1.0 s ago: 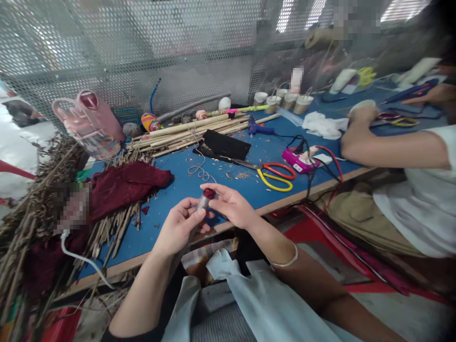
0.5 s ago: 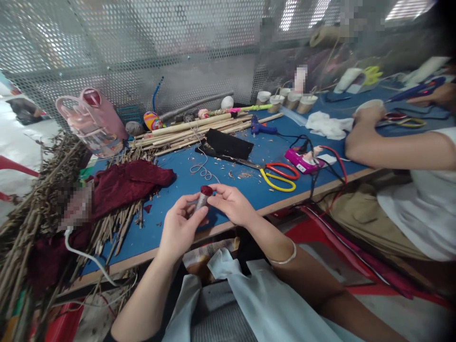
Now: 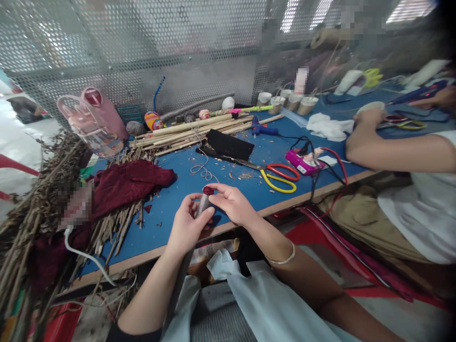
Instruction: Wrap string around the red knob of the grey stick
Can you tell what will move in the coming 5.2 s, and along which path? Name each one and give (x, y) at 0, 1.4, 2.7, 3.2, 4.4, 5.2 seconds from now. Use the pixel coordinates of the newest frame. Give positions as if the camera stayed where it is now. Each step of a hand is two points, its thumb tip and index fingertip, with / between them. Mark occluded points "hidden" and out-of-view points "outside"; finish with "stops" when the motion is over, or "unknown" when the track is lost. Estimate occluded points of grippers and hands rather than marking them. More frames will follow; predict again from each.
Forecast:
grey stick with red knob: (202, 207) (171, 184) (175, 196) (182, 212) (177, 205) (182, 210)
thin grey string: (203, 171) (203, 162) (205, 167) (213, 173) (200, 154) (211, 161)
left hand: (212, 207)/(204, 200) (179, 137)/(184, 138) (184, 154)/(189, 160) (201, 161)/(200, 164) (191, 156)/(192, 158) (200, 161)/(201, 163)
right hand: (208, 197)/(202, 188) (189, 138)/(194, 149) (191, 155)/(194, 159) (191, 159)/(192, 160) (200, 149)/(202, 157) (186, 151)/(188, 154)

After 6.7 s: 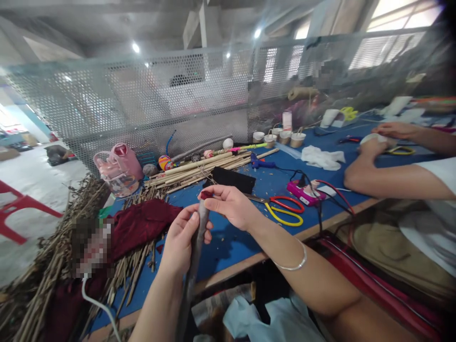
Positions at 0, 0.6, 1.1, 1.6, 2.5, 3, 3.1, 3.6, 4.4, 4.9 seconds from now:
grey stick with red knob: (196, 258) (199, 262) (201, 258) (187, 261) (141, 259) (168, 269) (174, 270) (189, 278) (190, 287) (195, 300)
thin grey string: (212, 181) (216, 179) (216, 180) (214, 207) (229, 275) (235, 271) (230, 269) (220, 255) (242, 249) (249, 257)
left hand: (202, 213)/(203, 208) (211, 212)/(210, 209) (205, 211)/(211, 209) (194, 210)/(189, 198) (140, 220)/(130, 210) (171, 218)/(165, 207) (179, 219)/(173, 208) (203, 222)/(190, 207) (204, 238)/(199, 219) (215, 235)/(205, 221)
right hand: (203, 203)/(201, 198) (207, 202)/(205, 198) (207, 202)/(204, 198) (223, 209)/(223, 215) (300, 308)/(320, 331) (299, 289)/(296, 293) (285, 264)/(272, 255) (196, 218)/(207, 221) (207, 214)/(209, 215) (209, 221)/(211, 224)

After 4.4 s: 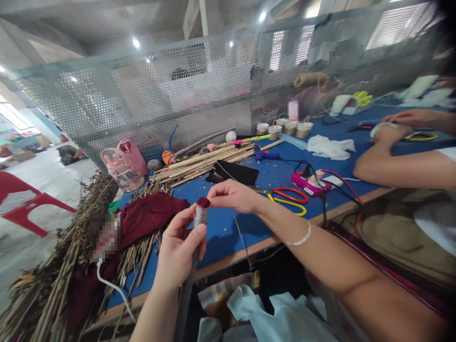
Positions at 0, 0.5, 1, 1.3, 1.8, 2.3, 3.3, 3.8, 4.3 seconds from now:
grey stick with red knob: (192, 268) (197, 281) (202, 279) (211, 282) (199, 278) (201, 275) (199, 272) (198, 275) (200, 276)
thin grey string: (241, 236) (248, 243) (248, 236) (249, 241) (252, 256) stops
left hand: (204, 225)/(199, 208) (216, 223)/(206, 211) (217, 239)/(216, 219) (230, 234)/(225, 220) (213, 225)/(208, 212) (211, 225)/(208, 221) (210, 218)/(205, 210) (210, 223)/(203, 214) (211, 226)/(204, 216)
right hand: (207, 203)/(210, 205) (210, 210)/(212, 213) (214, 214)/(215, 217) (221, 212)/(223, 214) (219, 213)/(220, 220) (216, 212)/(217, 210) (216, 213)/(217, 222) (219, 213)/(219, 220) (221, 212)/(222, 220)

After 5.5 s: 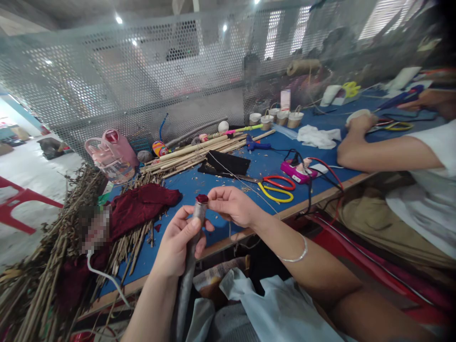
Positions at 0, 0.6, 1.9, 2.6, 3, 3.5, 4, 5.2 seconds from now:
grey stick with red knob: (190, 264) (196, 211) (191, 250) (195, 249) (202, 202) (204, 205) (194, 240) (195, 242)
thin grey string: (232, 236) (235, 237) (235, 235) (235, 230) (236, 231) (237, 231) (239, 227) (237, 224)
left hand: (200, 217)/(199, 213) (203, 211)/(197, 204) (201, 205)/(194, 197) (203, 199)/(208, 201) (209, 205)/(201, 197) (212, 203)/(204, 195) (205, 196)/(201, 192) (206, 195)/(203, 191)
right hand: (206, 203)/(207, 204) (200, 204)/(200, 203) (208, 198)/(206, 204) (210, 194)/(207, 192) (206, 197)/(204, 193) (205, 193)/(209, 195) (212, 190)/(210, 192) (211, 190)/(208, 184)

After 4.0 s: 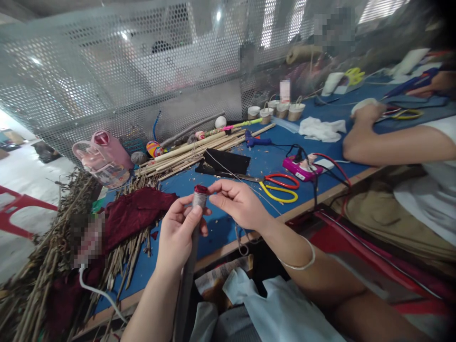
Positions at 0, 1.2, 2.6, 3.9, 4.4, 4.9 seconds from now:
grey stick with red knob: (190, 258) (191, 261) (200, 264) (195, 265) (204, 208) (196, 264)
thin grey string: (241, 240) (238, 236) (241, 234) (235, 234) (235, 238) (258, 196)
left hand: (201, 206)/(198, 200) (203, 206)/(199, 199) (209, 213)/(202, 204) (197, 213)/(199, 210) (213, 212)/(199, 199) (202, 206)/(204, 199)
right hand: (209, 198)/(207, 200) (208, 199)/(205, 191) (217, 202)/(214, 200) (212, 203)/(215, 206) (208, 202)/(205, 199) (210, 201)/(210, 199)

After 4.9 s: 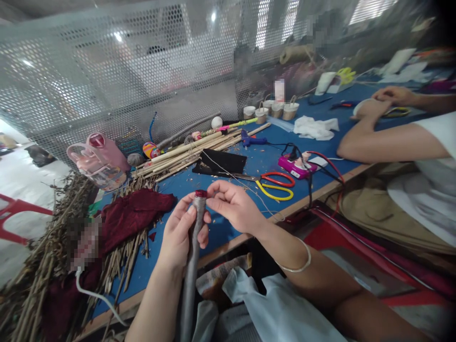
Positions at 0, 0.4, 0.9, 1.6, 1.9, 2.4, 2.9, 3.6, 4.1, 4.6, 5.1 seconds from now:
grey stick with red knob: (192, 263) (201, 212) (179, 223) (175, 230) (176, 235) (176, 243) (175, 244) (175, 243) (174, 243) (177, 229) (184, 253)
thin grey string: (254, 194) (252, 195) (232, 206) (232, 206) (232, 206) (232, 206) (232, 206) (232, 206) (232, 206) (232, 206) (215, 216)
blue hot glue gun: (250, 140) (250, 140) (250, 140) (241, 123) (226, 162) (213, 181) (211, 184) (210, 183) (226, 177) (237, 136) (232, 138)
left hand: (198, 205)/(200, 198) (209, 210)/(200, 197) (183, 190)/(188, 197) (181, 194)/(187, 193) (182, 194)/(186, 191) (182, 197)/(188, 190) (183, 197)/(189, 189) (183, 197)/(189, 189) (183, 197)/(188, 192) (185, 196)/(192, 194) (194, 205)/(195, 194)
right hand: (206, 200)/(206, 198) (203, 200)/(202, 195) (228, 158)/(226, 150) (237, 129)/(241, 125) (228, 174)/(222, 172) (219, 191)/(212, 186) (218, 194)/(210, 187) (219, 194)/(210, 182) (231, 186)/(221, 161) (246, 141)/(239, 126) (197, 210)/(202, 213)

